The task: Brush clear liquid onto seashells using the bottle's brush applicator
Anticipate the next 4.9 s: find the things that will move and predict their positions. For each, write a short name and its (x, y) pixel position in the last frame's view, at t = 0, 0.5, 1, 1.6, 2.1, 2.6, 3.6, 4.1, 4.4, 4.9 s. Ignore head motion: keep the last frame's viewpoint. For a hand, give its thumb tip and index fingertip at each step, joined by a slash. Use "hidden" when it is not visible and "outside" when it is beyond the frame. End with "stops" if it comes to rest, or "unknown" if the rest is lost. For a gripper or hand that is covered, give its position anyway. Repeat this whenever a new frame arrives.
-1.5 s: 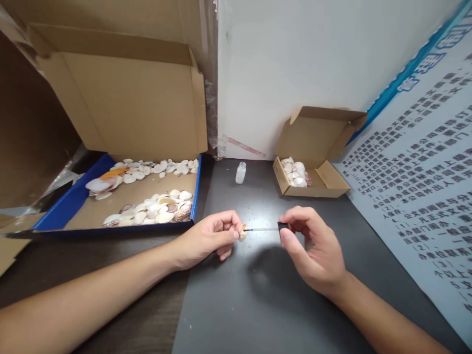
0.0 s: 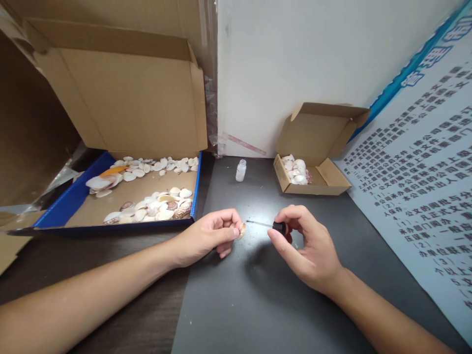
black bottle cap with brush applicator: (275, 227) (278, 228) (279, 226) (279, 229) (276, 232) (275, 235) (277, 237) (276, 234) stops
right hand: (274, 232)/(278, 228) (276, 231)/(277, 226) (274, 231)/(277, 225) (274, 233)/(274, 226) (271, 237)/(274, 232) (270, 240)/(273, 232) (271, 242)/(272, 238) (271, 240)/(274, 235) (271, 239)/(274, 234) (273, 235)/(275, 231)

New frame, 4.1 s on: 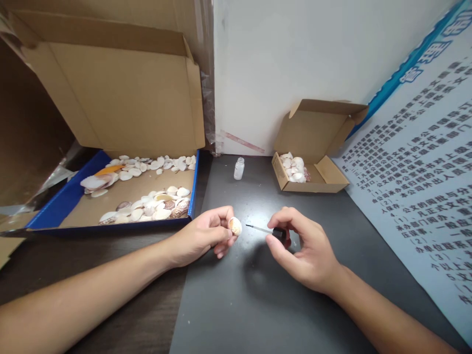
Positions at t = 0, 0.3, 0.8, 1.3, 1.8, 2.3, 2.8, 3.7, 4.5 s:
left hand: (240, 235)/(230, 231) (241, 234)/(232, 232) (242, 233)/(234, 233) (243, 231)/(235, 233) (238, 230)/(235, 230) (237, 228)/(235, 230) stops
right hand: (269, 239)/(272, 233) (270, 238)/(272, 232) (271, 234)/(273, 229) (269, 239)/(271, 231) (268, 239)/(270, 230) (267, 238)/(269, 229) (269, 236)/(270, 228) (268, 236)/(262, 224) (269, 237)/(270, 229)

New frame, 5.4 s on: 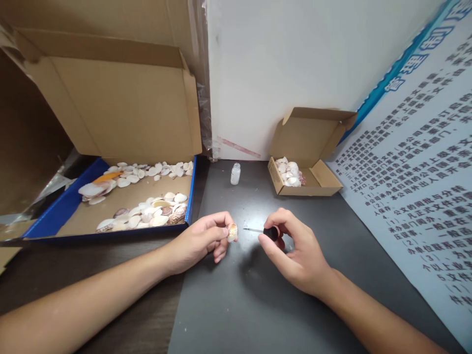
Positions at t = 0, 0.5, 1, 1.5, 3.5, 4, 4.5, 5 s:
small white and orange seashell: (232, 231) (235, 229) (247, 242) (254, 274) (248, 267) (248, 269) (245, 275) (260, 266)
black bottle cap with brush applicator: (267, 232) (273, 228) (257, 232) (251, 242) (239, 230) (239, 230) (239, 230) (253, 230)
left hand: (234, 231)/(231, 236) (235, 230)/(233, 235) (240, 241)/(244, 250) (250, 274)/(248, 282) (250, 272)/(243, 275) (250, 274)/(243, 278) (248, 279)/(243, 281) (254, 269)/(256, 275)
right hand: (262, 238)/(265, 235) (263, 228)/(264, 233) (255, 240)/(246, 233) (244, 255)/(240, 247) unknown

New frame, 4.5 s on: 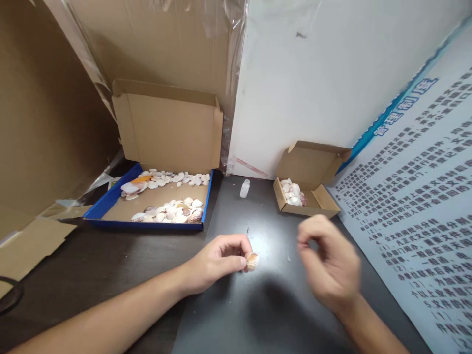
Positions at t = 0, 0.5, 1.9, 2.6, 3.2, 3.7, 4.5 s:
small white and orange seashell: (251, 262) (264, 251) (244, 235) (243, 240) (244, 242) stops
black bottle cap with brush applicator: (248, 231) (259, 232) (270, 240) (272, 237) (270, 241) stops
left hand: (254, 262)/(249, 268) (259, 253)/(260, 258) (248, 234)/(241, 242) (246, 240)/(241, 245) (248, 245)/(242, 248) stops
right hand: (304, 243)/(300, 250) (257, 258)/(255, 249) (274, 249)/(268, 237) (274, 237)/(266, 236) (272, 239)/(263, 238) (272, 238)/(266, 237) (275, 240)/(269, 241)

